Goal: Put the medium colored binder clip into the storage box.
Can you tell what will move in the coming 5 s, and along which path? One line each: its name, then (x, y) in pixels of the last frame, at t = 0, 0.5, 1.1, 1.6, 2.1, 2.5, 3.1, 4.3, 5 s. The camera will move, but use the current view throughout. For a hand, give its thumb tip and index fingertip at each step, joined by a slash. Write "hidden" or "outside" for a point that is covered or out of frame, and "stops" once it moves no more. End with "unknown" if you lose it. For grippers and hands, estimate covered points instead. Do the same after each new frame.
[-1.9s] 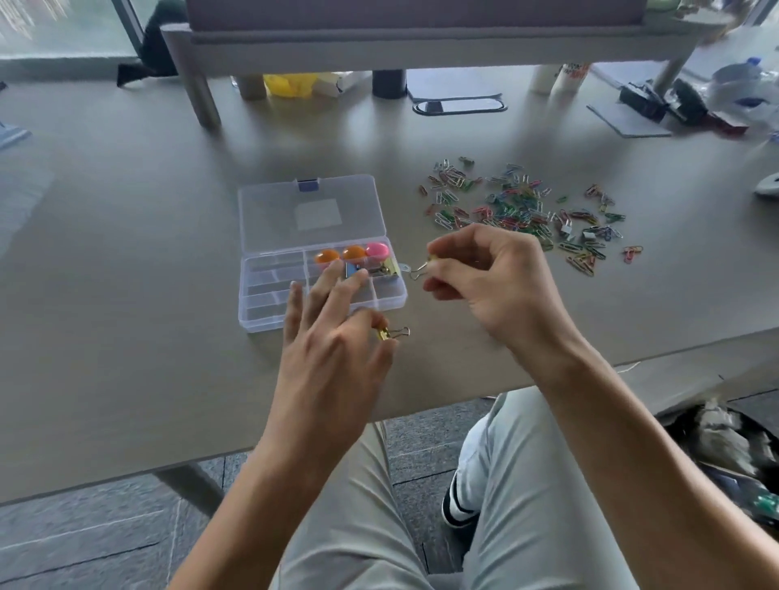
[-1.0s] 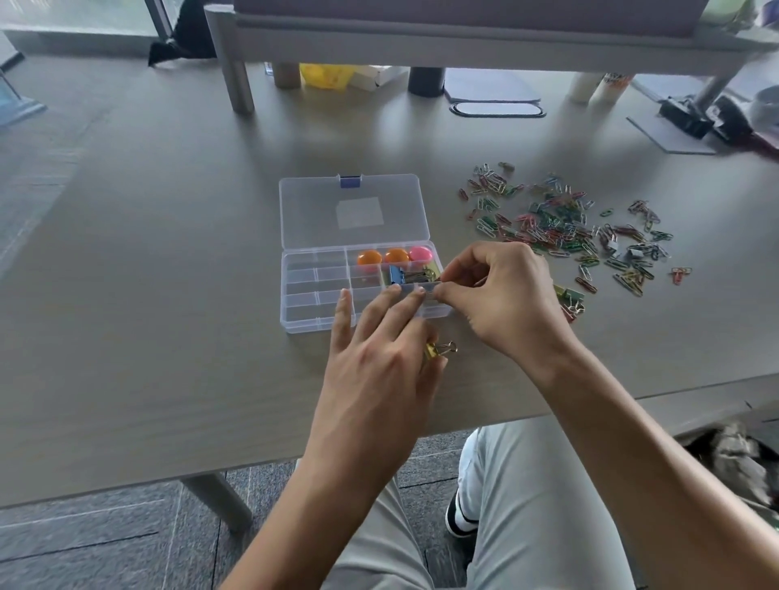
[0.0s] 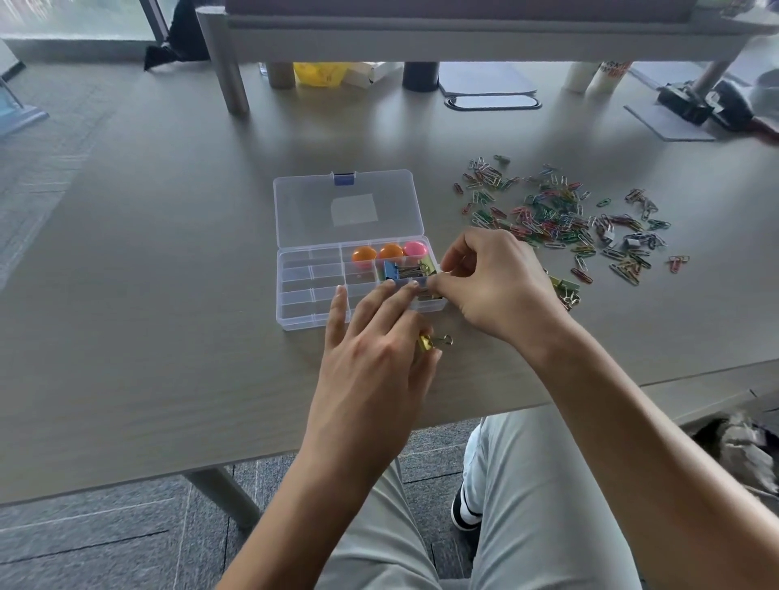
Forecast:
yellow binder clip: (431, 342) (434, 286) hidden hidden hidden hidden hidden hidden hidden
yellow binder clip: hidden (558, 332) (532, 314) (468, 275) (434, 286) (435, 290) stops
left hand: (436, 347)/(430, 331) (434, 297)/(427, 285) (421, 294)/(420, 271) (414, 318)/(424, 295) (408, 333)/(404, 271) (417, 331)/(414, 290) (423, 329)/(418, 282) (420, 331)/(414, 299) (462, 323)/(442, 281)
right hand: (429, 273)/(448, 272) (555, 344)/(548, 325) (523, 317)/(523, 309) (476, 272)/(483, 269) (440, 283)/(440, 277) (447, 287)/(437, 286) (446, 281)/(438, 285) (450, 286)/(440, 287) (529, 291)/(520, 281)

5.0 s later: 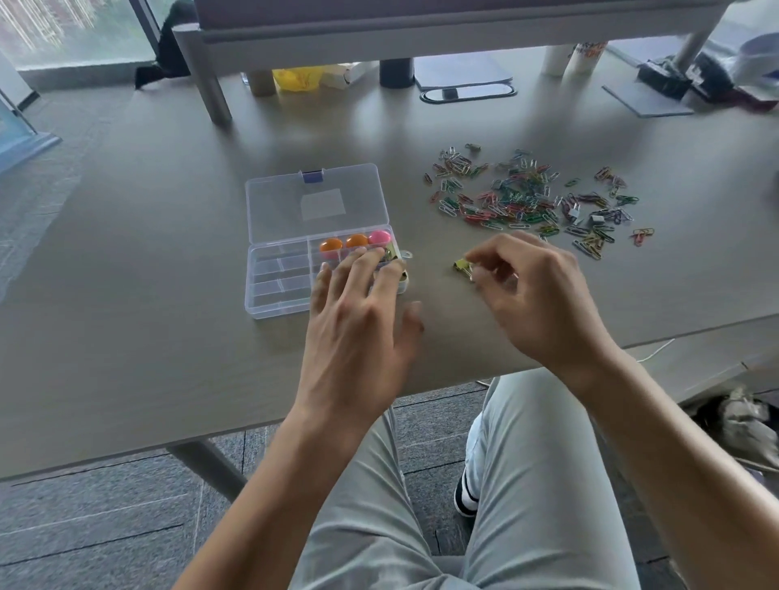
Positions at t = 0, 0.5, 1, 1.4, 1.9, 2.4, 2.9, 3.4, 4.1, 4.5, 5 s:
yellow binder clip: (463, 265) (466, 274) (469, 282) (457, 292) (375, 310) (361, 327) stops
orange-red binder clip: hidden (531, 279) (533, 283) (513, 255) (433, 262) (356, 269) (352, 275) (356, 278) stops
left hand: (411, 301)/(395, 263) (463, 282)/(475, 246) (449, 270)/(457, 272) (458, 298)/(450, 289) (372, 323)/(362, 301) (361, 338)/(357, 329) (359, 336)/(352, 330) (355, 333)/(350, 327) (358, 338)/(352, 324) stops
right hand: (479, 268)/(470, 259) (526, 286)/(524, 274) (521, 289)/(521, 277) (517, 251)/(519, 244) (436, 254)/(438, 247) (354, 258)/(362, 255) (351, 262)/(361, 266) (358, 269)/(364, 267) (366, 265)/(366, 263) stops

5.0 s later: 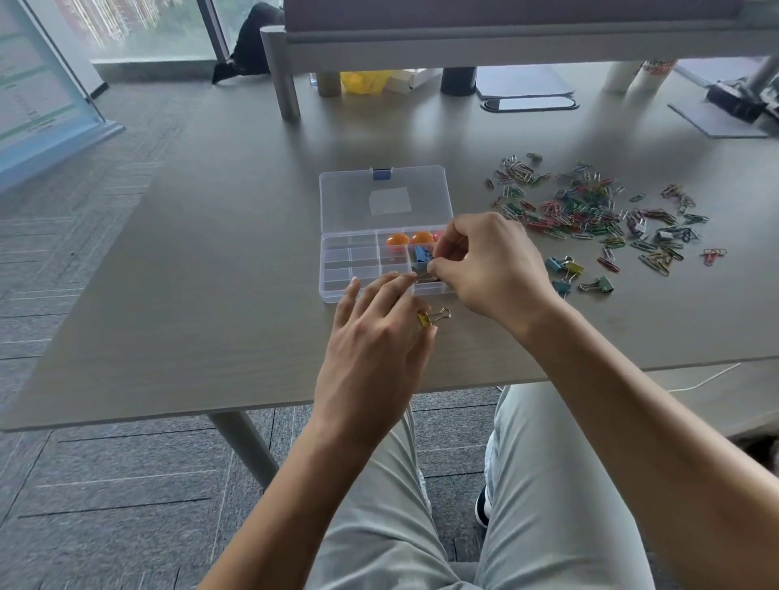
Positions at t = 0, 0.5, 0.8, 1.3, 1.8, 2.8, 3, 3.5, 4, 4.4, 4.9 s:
yellow binder clip: (430, 317) (421, 270) (432, 273) (425, 275) (419, 277) stops
blue binder clip: (561, 288) (561, 288) (561, 288) (579, 293) (626, 296) (465, 257) (438, 250) (426, 255) (421, 255) (424, 261) (423, 255)
blue binder clip: (554, 264) (554, 264) (554, 264) (554, 264) (556, 260) (414, 308) (414, 316) (420, 319) (421, 321) (421, 320) (427, 323)
left hand: (428, 324)/(423, 310) (424, 277)/(420, 267) (428, 273)/(423, 251) (482, 279)/(481, 257) (560, 251)/(546, 246) (409, 318)/(408, 303) (412, 322)/(410, 310) (419, 325)/(416, 312) (418, 326)/(416, 315) (417, 324)/(418, 310) (428, 327)/(423, 320)
right hand: (435, 259)/(440, 260) (547, 280)/(553, 265) (563, 286)/(575, 272) (575, 296)/(586, 288) (619, 298)/(640, 293) (469, 257)/(475, 247) (442, 250)/(444, 242) (428, 248)/(437, 251) (423, 241)/(430, 244) (429, 256)/(437, 254) (434, 271)/(437, 269)

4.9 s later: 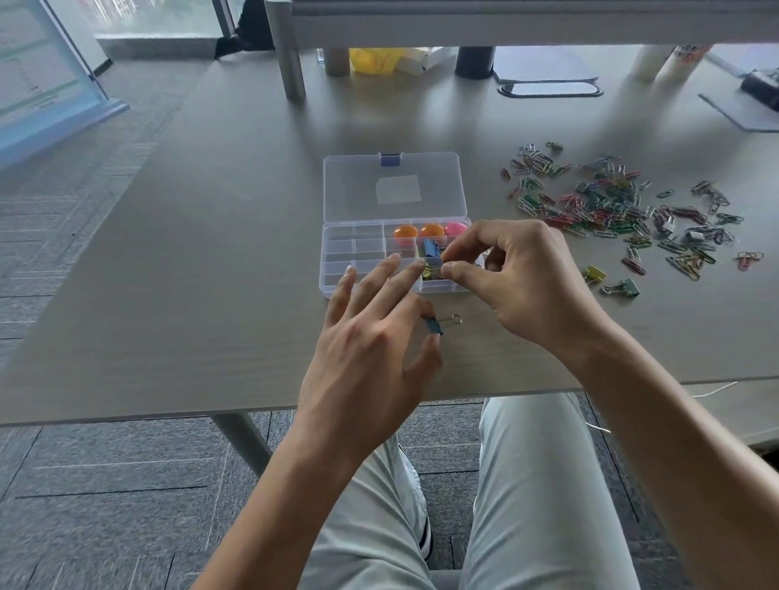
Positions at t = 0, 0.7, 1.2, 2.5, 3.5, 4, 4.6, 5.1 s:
blue binder clip: (436, 325) (413, 293) (401, 272) hidden (399, 274) (399, 274) (399, 274) hidden
yellow binder clip: (593, 275) (593, 275) (593, 275) hidden (586, 264) (572, 282) (383, 310) (389, 309)
green binder clip: (624, 288) (624, 288) (624, 288) hidden (620, 290) (642, 307) (429, 258) (403, 270)
left hand: (437, 329)/(431, 321) (406, 304)/(403, 282) (389, 276)/(387, 245) (491, 304)/(483, 257) (610, 274)/(599, 264) (573, 277)/(563, 281) (379, 314)/(382, 304) (380, 311)/(381, 301)
right hand: (445, 268)/(448, 265) (456, 280)/(451, 276) (449, 281)/(446, 272) (576, 277)/(571, 265) (634, 298)/(627, 280) (643, 318)/(656, 304) (427, 252)/(440, 249) (402, 257)/(406, 254)

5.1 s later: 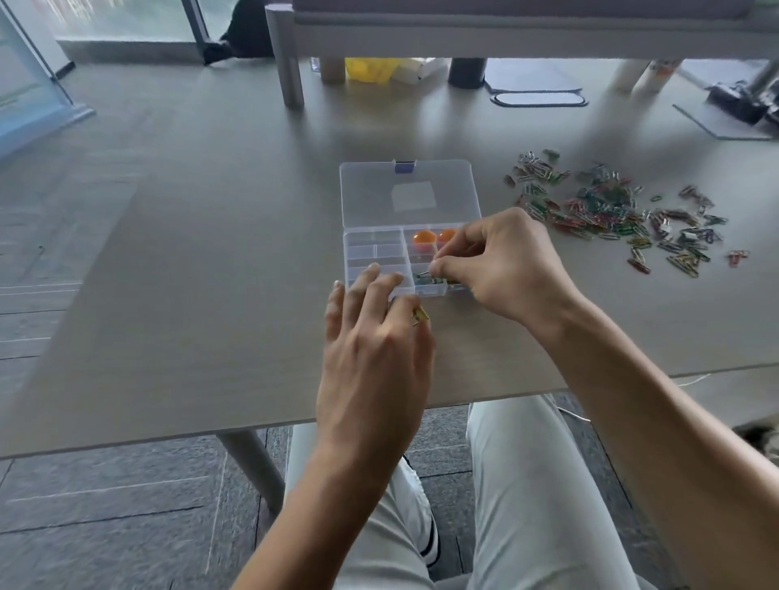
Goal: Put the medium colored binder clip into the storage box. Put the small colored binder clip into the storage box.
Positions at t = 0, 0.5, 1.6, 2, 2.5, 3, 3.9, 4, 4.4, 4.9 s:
yellow binder clip: (420, 315) hidden (417, 281) (422, 281) (435, 278) (434, 269) (432, 274) (433, 278) (434, 280) hidden
left hand: (415, 317)/(412, 307) (416, 317)/(416, 309) (427, 272)/(441, 261) (424, 281)/(435, 247) (404, 307)/(419, 267) (401, 305)/(414, 258) (412, 304)/(412, 267) (414, 304)/(412, 273) (415, 307)/(410, 279) (485, 297)/(474, 267)
right hand: (429, 264)/(434, 260) (436, 260)/(443, 261) (473, 237)/(476, 252) (471, 244)/(467, 252) (441, 275)/(439, 270) (441, 259)/(438, 258) (444, 269)/(439, 268) (443, 272)/(439, 273) (448, 284)/(438, 280) (546, 286)/(537, 276)

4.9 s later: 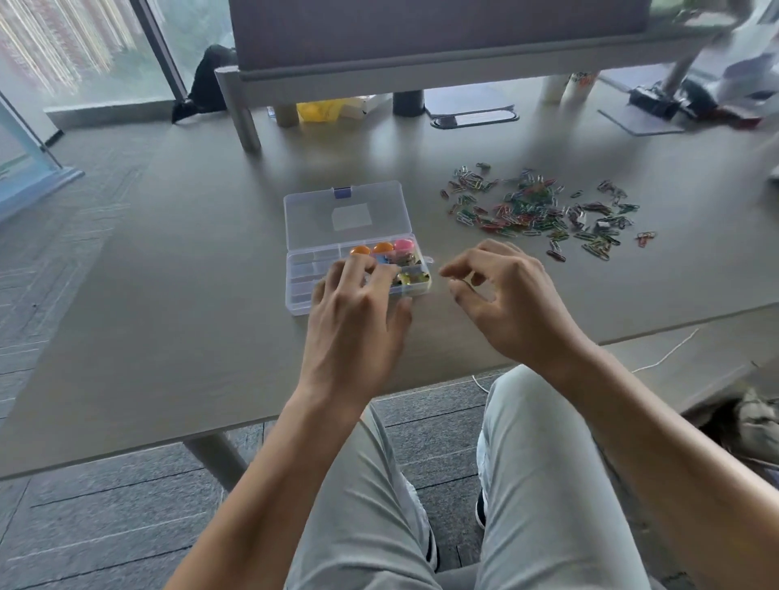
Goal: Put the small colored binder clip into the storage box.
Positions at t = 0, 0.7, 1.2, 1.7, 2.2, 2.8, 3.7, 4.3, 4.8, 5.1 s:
small pale binder clip: (604, 228) (604, 228) (595, 222) (600, 219) (663, 201) hidden hidden hidden hidden hidden
left hand: (399, 298)/(391, 274) (559, 219)/(547, 207) (577, 214)/(580, 209) (555, 174)/(569, 173) (600, 216)/(588, 212) (524, 171)/(531, 175) (509, 181)/(499, 182) (501, 153)/(497, 160) (427, 179)/(438, 160) (424, 176)/(436, 165)
right hand: (455, 283)/(447, 275) (609, 223)/(607, 214) (603, 222)/(596, 217) (609, 211)/(605, 218) (672, 197)/(655, 187) (628, 173)/(613, 173) (534, 189)/(547, 197) (565, 160)/(550, 167) (502, 150)/(500, 157) (483, 163)/(488, 162)

